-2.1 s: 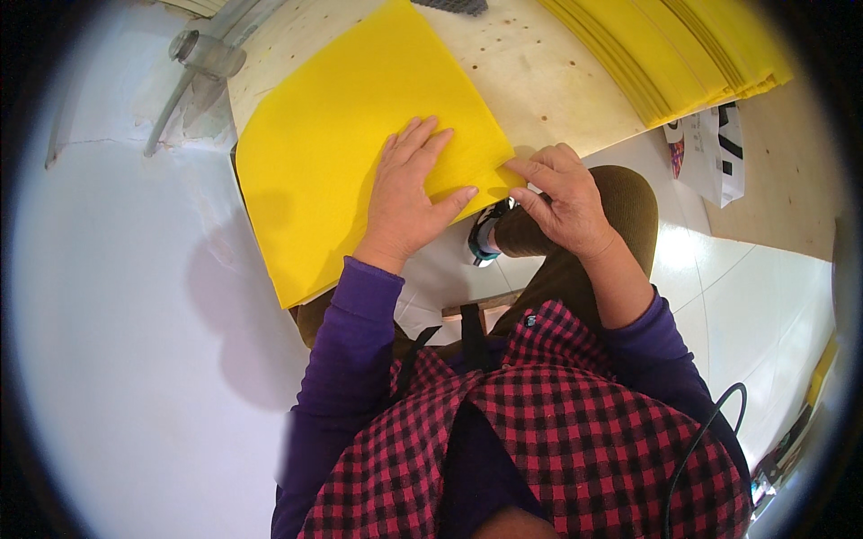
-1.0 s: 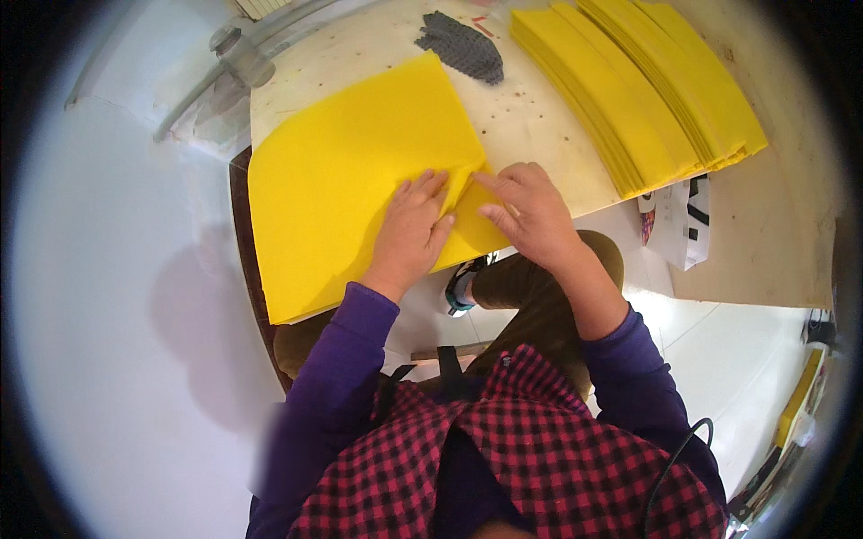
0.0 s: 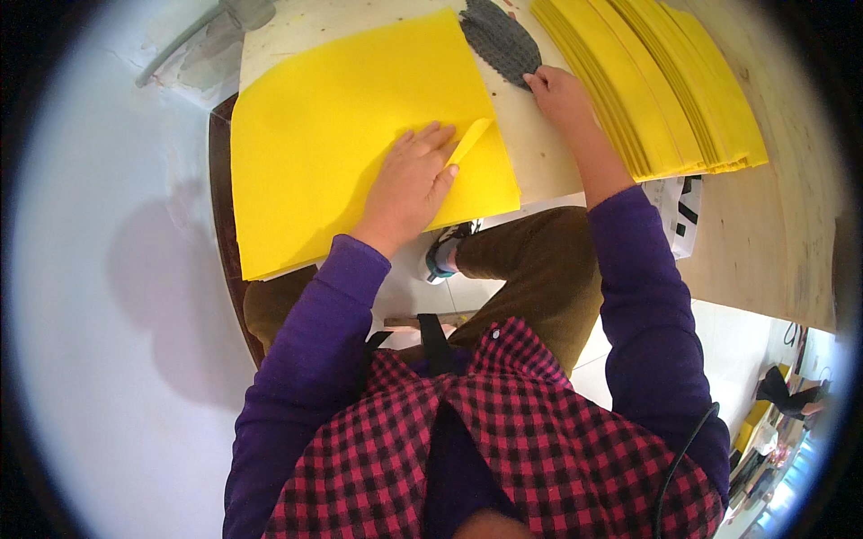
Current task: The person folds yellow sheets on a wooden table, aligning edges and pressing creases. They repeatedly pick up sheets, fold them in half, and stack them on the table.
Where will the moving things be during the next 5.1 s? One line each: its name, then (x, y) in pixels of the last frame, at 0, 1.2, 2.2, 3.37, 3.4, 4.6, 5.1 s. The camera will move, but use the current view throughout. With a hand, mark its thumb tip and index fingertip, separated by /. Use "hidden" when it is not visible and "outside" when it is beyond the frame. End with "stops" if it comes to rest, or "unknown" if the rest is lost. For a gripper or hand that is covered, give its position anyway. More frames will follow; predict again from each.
gray knitted cloth: (502, 40) (523, 69) stops
left hand: (453, 168)/(452, 143) (454, 169)/(454, 142) (459, 189)/(442, 144) (444, 170)/(447, 139) (445, 170)/(447, 139) (442, 183)/(451, 148) (440, 177)/(448, 142)
right hand: (525, 77)/(538, 86) (495, 159)/(500, 153) (472, 133)/(479, 124) (499, 180)/(501, 171) (499, 178)/(501, 169) (498, 133)/(500, 128) (504, 193)/(503, 179)

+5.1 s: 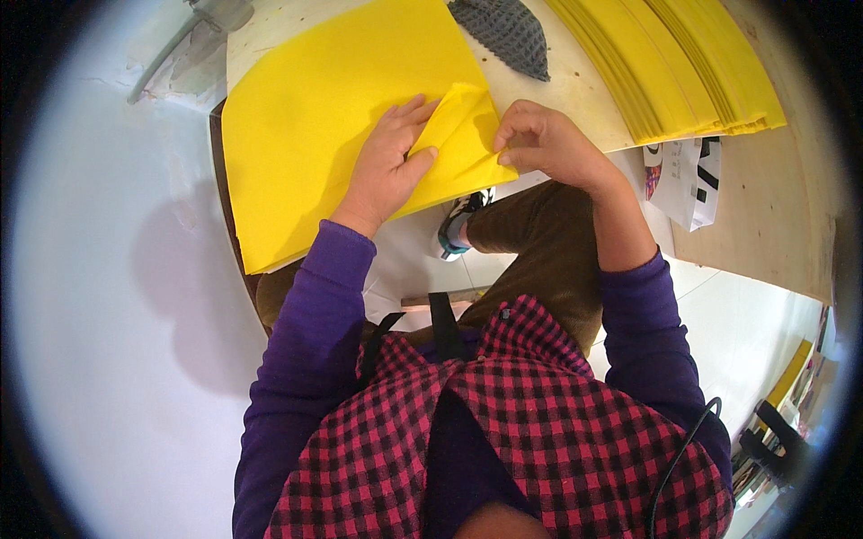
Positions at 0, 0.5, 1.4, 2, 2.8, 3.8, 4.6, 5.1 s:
right hand: (505, 163)/(502, 148) (488, 124)/(495, 116) (482, 122)/(489, 123) (474, 116)/(482, 120) (502, 155)/(497, 141) (509, 64)/(521, 64) (514, 116)/(515, 101) (501, 140)/(507, 130)

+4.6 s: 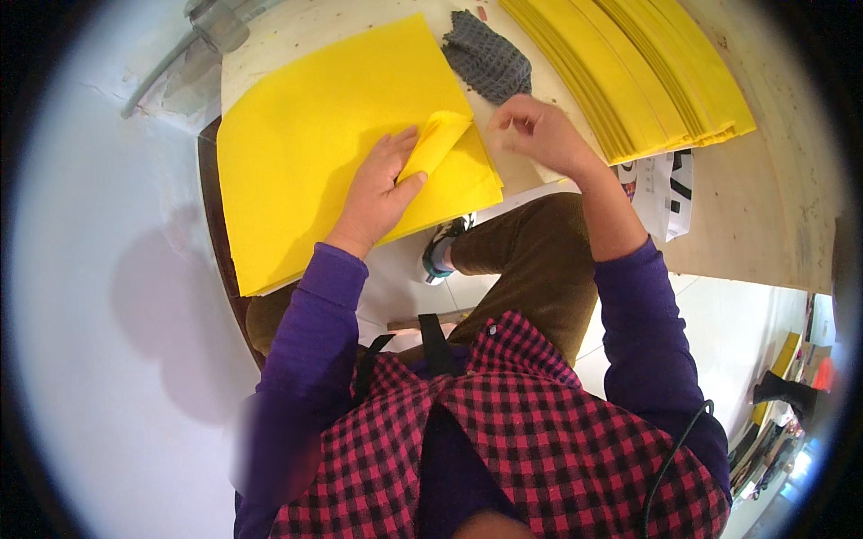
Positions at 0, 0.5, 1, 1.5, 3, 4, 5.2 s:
batch of yellow paper sheets: (337, 141) (339, 144) (336, 120) (340, 113) (326, 152) (326, 151) (328, 136)
left hand: (422, 175)/(424, 141) (426, 176)/(428, 142) (404, 192)/(406, 149) (401, 182)/(410, 140) (250, 245)/(230, 213) (249, 236)/(222, 202) (238, 229)/(239, 216)
right hand: (496, 144)/(497, 129) (485, 166)/(490, 156) (439, 148)/(439, 136) (436, 155)/(425, 101) (471, 169)/(455, 138) (472, 151)/(471, 95) (471, 124)/(468, 119)

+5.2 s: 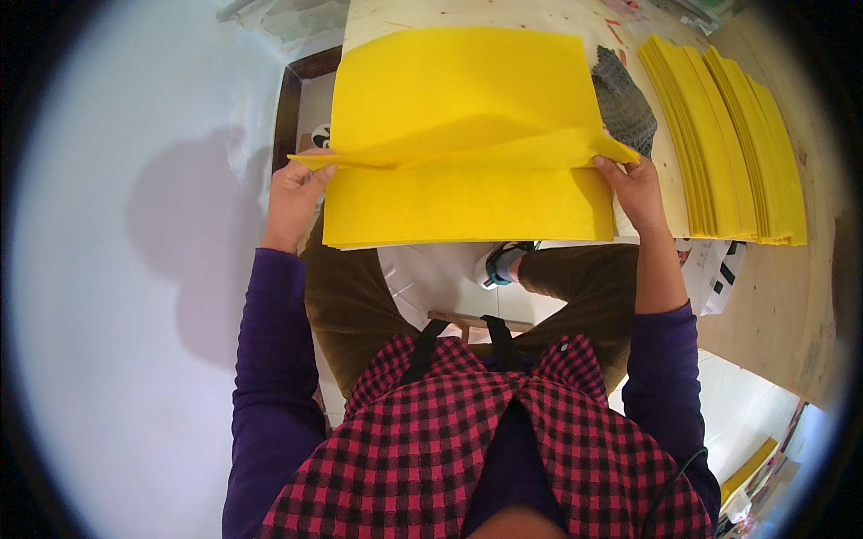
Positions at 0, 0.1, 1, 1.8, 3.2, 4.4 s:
batch of yellow paper sheets: (465, 115) (466, 111) (467, 97) stops
left hand: (330, 170)/(336, 157) (330, 164)/(335, 152) (330, 151)/(331, 161) (334, 154)/(332, 162) (341, 151)/(334, 156) (341, 149)/(337, 154)
right hand: (596, 157)/(593, 152) (596, 152)/(592, 146) (598, 132)/(594, 131) (588, 128)/(596, 132) (587, 131)/(607, 114) (541, 141)/(577, 113)

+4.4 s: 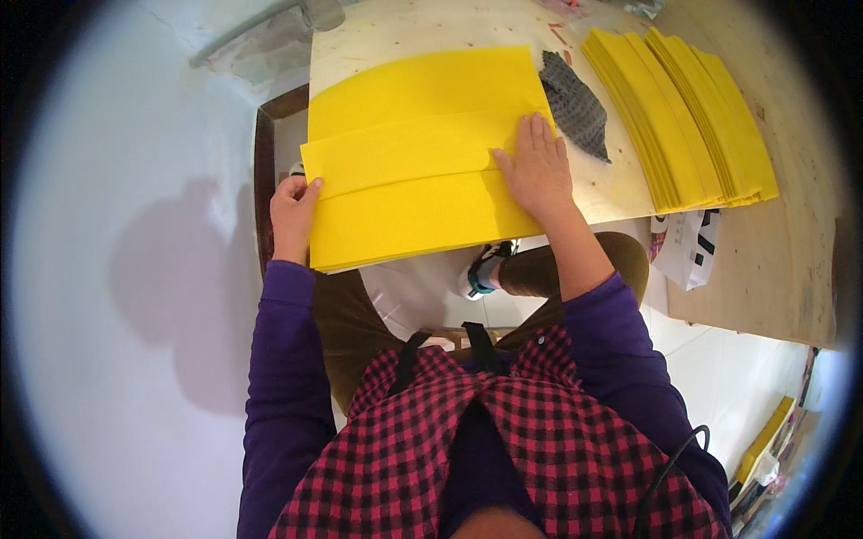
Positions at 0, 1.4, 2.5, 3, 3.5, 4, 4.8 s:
right hand: (498, 150)/(529, 118) (470, 142)/(501, 105) (558, 158)/(557, 154) (558, 135)/(555, 147) (562, 135)/(560, 147) (555, 134)/(559, 133) (550, 115)/(557, 116)

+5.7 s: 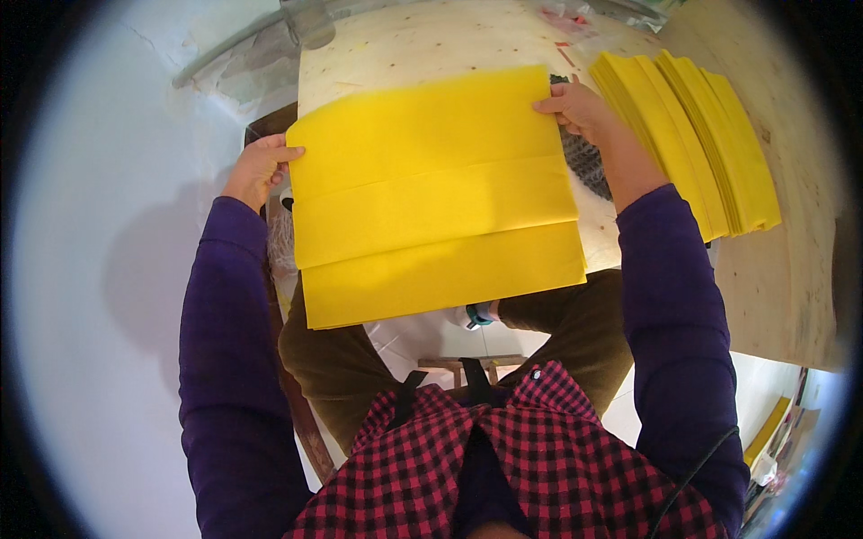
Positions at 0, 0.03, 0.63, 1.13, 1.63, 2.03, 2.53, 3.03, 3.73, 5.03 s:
batch of yellow paper sheets: (429, 164) (428, 165) (431, 189) (431, 187) (432, 187) (431, 187) (432, 187) (427, 191) (424, 183) (436, 185)
left hand: (300, 146)/(303, 138) (299, 146)/(302, 139) (297, 185)/(300, 177) (300, 187)/(303, 178) (301, 188)/(304, 182) (300, 189)/(307, 182) (303, 188)/(308, 181) (303, 186)/(309, 181) (379, 151)/(384, 124) (380, 175)/(347, 146)
right hand: (534, 102)/(539, 104) (534, 102)/(539, 104) (553, 138)/(551, 135) (564, 146)/(553, 137) (565, 148)/(552, 136) (566, 147)/(554, 136) (543, 106)/(531, 98) (464, 168)/(477, 124) (459, 168)/(478, 121) (492, 163)/(527, 127)

